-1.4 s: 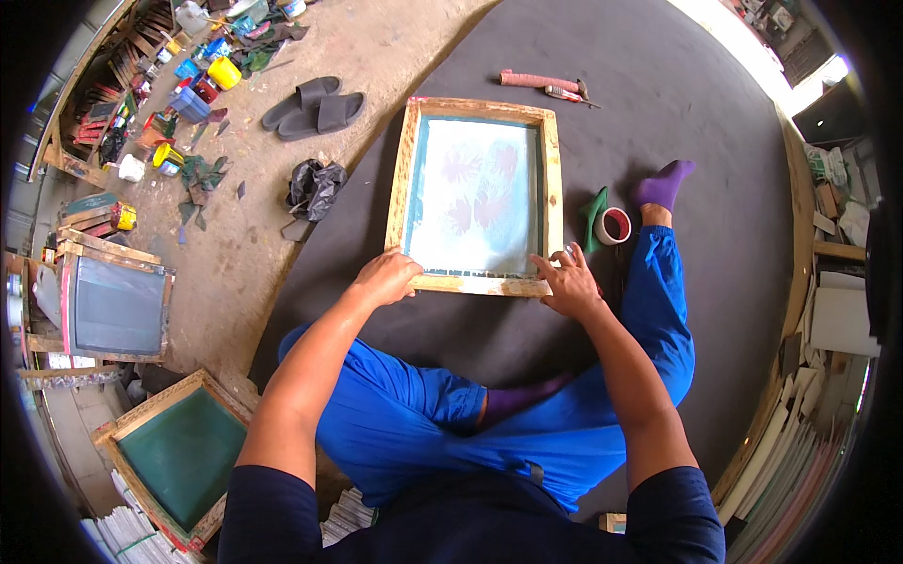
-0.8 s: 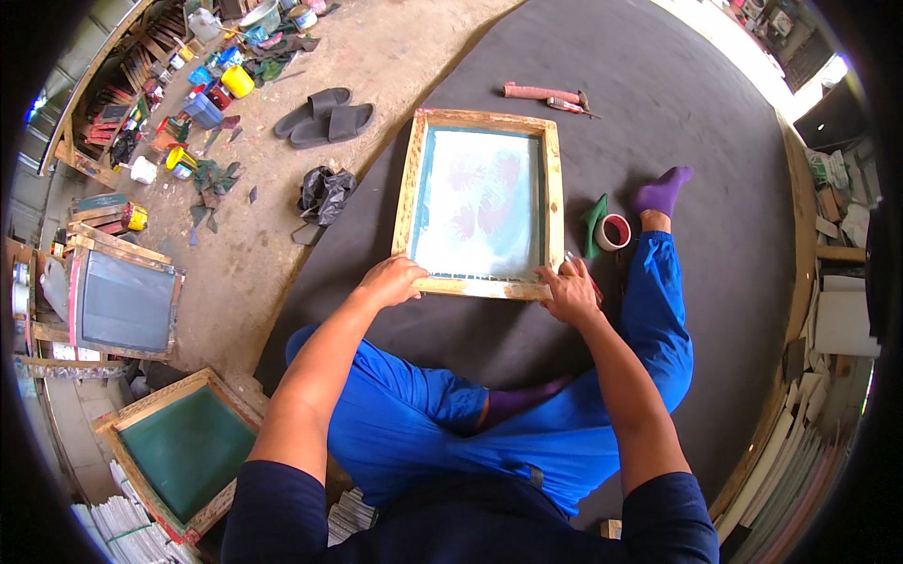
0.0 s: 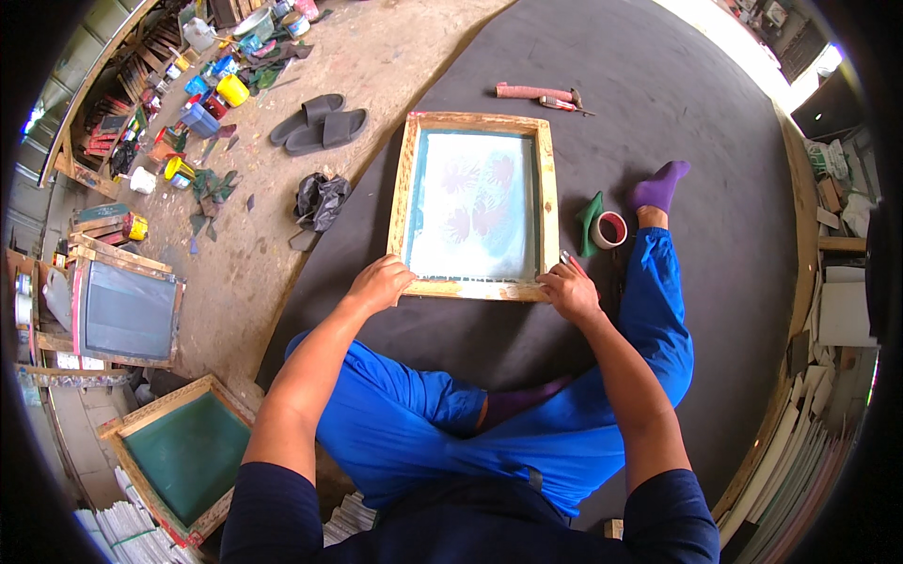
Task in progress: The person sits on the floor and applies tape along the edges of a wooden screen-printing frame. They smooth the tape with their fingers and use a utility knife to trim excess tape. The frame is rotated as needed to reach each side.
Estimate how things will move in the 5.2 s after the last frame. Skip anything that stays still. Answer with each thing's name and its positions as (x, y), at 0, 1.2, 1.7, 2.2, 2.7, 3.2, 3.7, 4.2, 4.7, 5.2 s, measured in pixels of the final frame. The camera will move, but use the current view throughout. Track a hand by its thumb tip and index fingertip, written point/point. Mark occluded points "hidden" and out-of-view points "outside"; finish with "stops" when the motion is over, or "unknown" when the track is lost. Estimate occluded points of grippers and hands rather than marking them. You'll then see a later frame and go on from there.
left hand: (407, 282)/(410, 279) (407, 295)/(404, 283) (430, 285)/(419, 269) (486, 282)/(449, 240) (468, 288)/(442, 248) (459, 308)/(431, 270) (440, 319)/(416, 276) (429, 316)/(402, 278) (420, 302)/(418, 278) (417, 301)/(407, 282)
right hand: (544, 289)/(541, 279) (548, 310)/(545, 287) (550, 296)/(556, 276) (487, 285)/(511, 239) (496, 287)/(518, 242) (501, 310)/(517, 272) (523, 324)/(539, 285) (524, 324)/(538, 287) (489, 314)/(493, 283) (495, 313)/(506, 291)

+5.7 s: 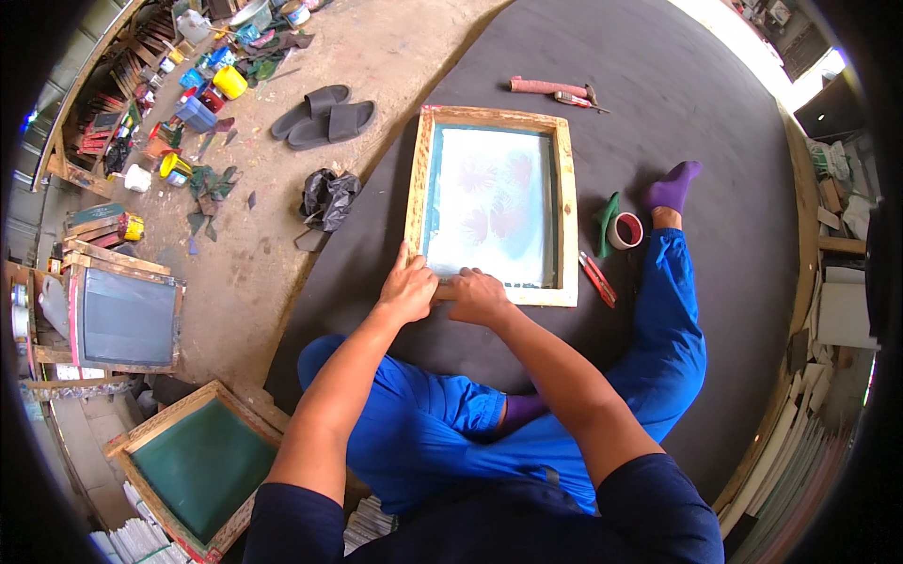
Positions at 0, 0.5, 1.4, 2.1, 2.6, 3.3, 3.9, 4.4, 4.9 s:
wooden screen-printing frame with light blue patterned mesh: (492, 206) (493, 203) (491, 204) (479, 199) (476, 200) (458, 127) (456, 162) (460, 168) (462, 168)
left hand: (425, 297)/(426, 286) (437, 303)/(428, 285) (431, 302)/(426, 284) (405, 287)/(405, 265) (401, 245)/(374, 223) (341, 204)/(344, 192) (338, 222)/(341, 209) (341, 229)/(346, 217) (343, 229)/(347, 216)
right hand: (451, 314)/(457, 294) (534, 311)/(541, 293) (546, 305)/(551, 288) (555, 300)/(536, 269) (539, 237)/(561, 230) (545, 194)/(581, 167) (518, 289)/(536, 250) (521, 282)/(531, 241) (504, 289)/(516, 244)

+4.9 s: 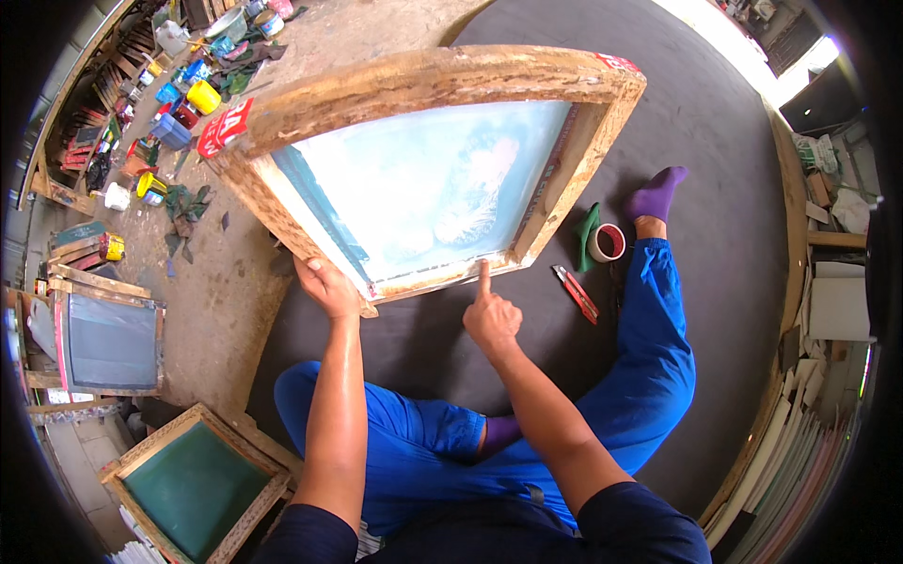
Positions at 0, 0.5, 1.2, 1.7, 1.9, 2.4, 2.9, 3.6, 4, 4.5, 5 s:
wooden screen-printing frame with light blue patterned mesh: (430, 186) (426, 189) (426, 189) (426, 191) (427, 190) (428, 184) (419, 177) (431, 166) (446, 227) (457, 237) (453, 235)
left hand: (307, 259)/(313, 242) (315, 255)/(317, 239) (316, 256)/(317, 237) (315, 258)/(315, 238) (316, 256)/(315, 240) (314, 254)/(313, 234) (307, 251)/(310, 235) (307, 186)/(314, 186) (376, 155)/(365, 175) (403, 172)/(384, 176) (404, 292)/(363, 288)
right hand: (480, 308)/(491, 261) (406, 325)/(408, 279) (382, 320)/(376, 281) (383, 339)/(375, 290) (400, 335)/(390, 283) (467, 316)/(455, 270) (496, 302)/(494, 257) (521, 240)/(534, 235) (496, 305)/(508, 317) (487, 319)/(511, 325) (529, 277)/(513, 260)

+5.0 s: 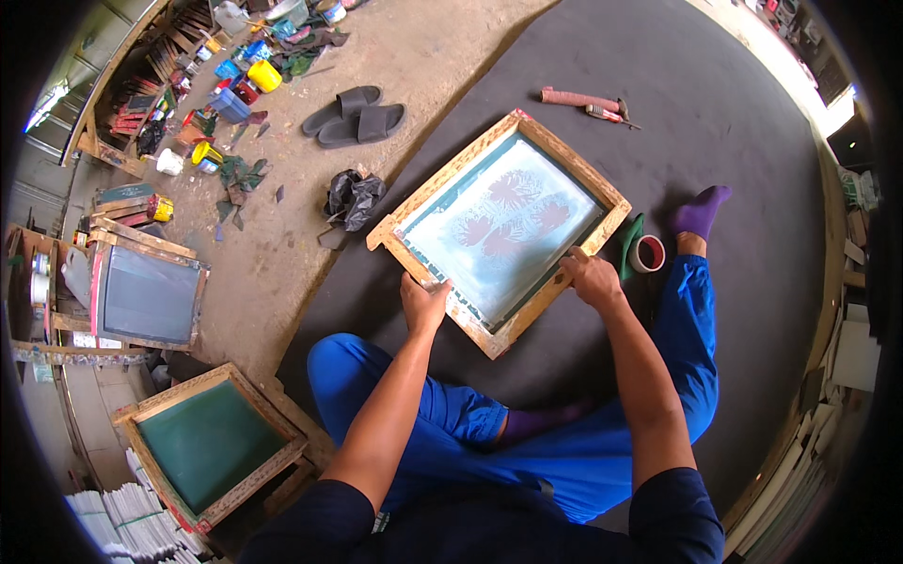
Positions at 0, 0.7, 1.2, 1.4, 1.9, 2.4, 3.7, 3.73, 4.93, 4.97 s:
wooden screen-printing frame with light blue patterned mesh: (501, 230) (470, 249) (479, 252) (481, 253) (492, 257) (505, 257) stops
roll of clear tape with red core: (646, 254) (646, 254) (646, 254) (646, 254) (646, 254) (652, 249) (529, 313) (529, 316) (591, 359) (592, 361)
red utility knife: (613, 301) (613, 301) (602, 302) (608, 317) (632, 338) stops
left hand: (448, 280)/(409, 271) (368, 228)/(358, 197) (382, 236)/(372, 204) (383, 240)/(372, 210) (392, 244)/(381, 214) (408, 247)/(398, 217) (508, 296)/(503, 296) (507, 296)/(503, 296) (402, 312)/(402, 314) (403, 313)/(404, 314)
right hand: (570, 279)/(557, 260) (473, 332)/(485, 319) (603, 299)/(614, 302) (610, 301)/(622, 304) (627, 279)/(645, 273) (632, 241)/(640, 235) (510, 314)/(528, 281) (510, 319)/(533, 281) (603, 353)/(604, 340) (601, 357)/(601, 346)

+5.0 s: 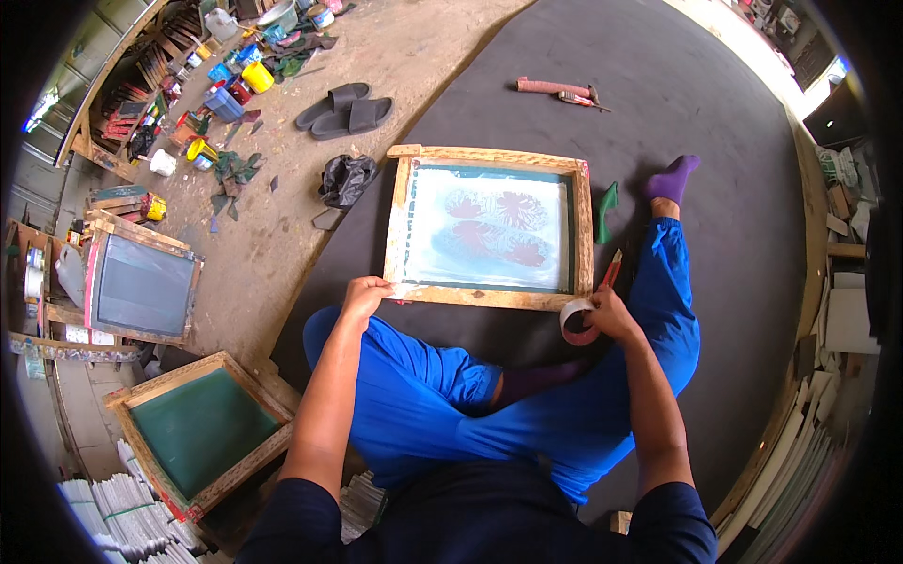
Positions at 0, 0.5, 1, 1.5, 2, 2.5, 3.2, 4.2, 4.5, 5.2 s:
roll of clear tape with red core: (578, 321) (569, 294) (600, 283) (600, 275) (598, 277) (596, 277) (599, 274) (595, 276) (606, 274) (606, 274)
left hand: (395, 284)/(396, 286) (389, 252)/(388, 254) (387, 262)/(389, 267) (391, 269)/(390, 276) (396, 269)/(395, 272) (397, 268)/(394, 277) (392, 266)/(390, 270) (387, 268)/(381, 268) stops
right hand: (587, 320)/(586, 310) (577, 292)/(581, 279) (590, 300)/(598, 270) (591, 287)/(599, 264) (589, 289)/(594, 267) (587, 291)/(592, 268) (588, 289)/(596, 266) (580, 292)/(589, 252) (557, 302)/(571, 260) (602, 292)/(617, 288)

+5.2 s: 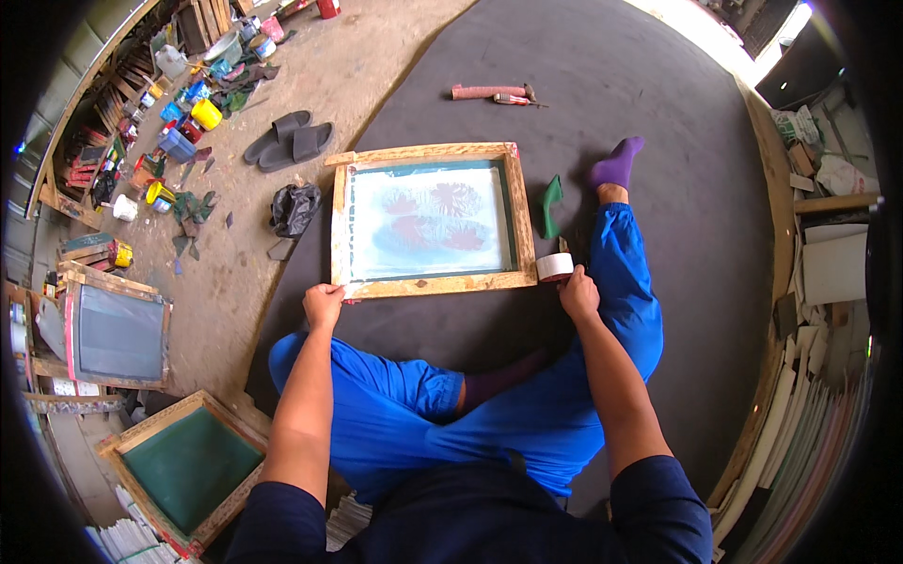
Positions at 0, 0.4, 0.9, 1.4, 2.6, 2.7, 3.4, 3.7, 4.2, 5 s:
roll of clear tape with red core: (555, 266) (555, 266) (555, 266) (555, 266) (558, 267) (565, 259) (574, 194) (560, 187) stops
red utility knife: (563, 279) (586, 251) (537, 277) (533, 277) (572, 252) (581, 242) (579, 198) (551, 216) (551, 239) (551, 239)
black scissors: hidden hidden hidden hidden hidden hidden hidden hidden (582, 243) (575, 270)
strip of clear tape: hidden hidden hidden hidden (426, 277) (423, 268) (300, 259) (332, 245) (428, 215) (392, 265)
left hand: (344, 287)/(339, 290) (345, 286)/(342, 288) (344, 286)/(341, 289) (345, 286)/(341, 290) (311, 271)/(309, 273) (300, 265)/(299, 266) (250, 259)/(244, 260) (306, 238)/(301, 236) (382, 184)/(377, 179) (365, 261)/(356, 255)
right hand: (560, 285)/(575, 279) (587, 268)/(594, 265) (539, 298)/(538, 271) (535, 301)/(535, 273) (562, 271)/(564, 260) (570, 263)/(570, 251) (570, 207)/(574, 206) (551, 228)/(560, 219) (580, 258)/(586, 254) (572, 271)/(569, 266)

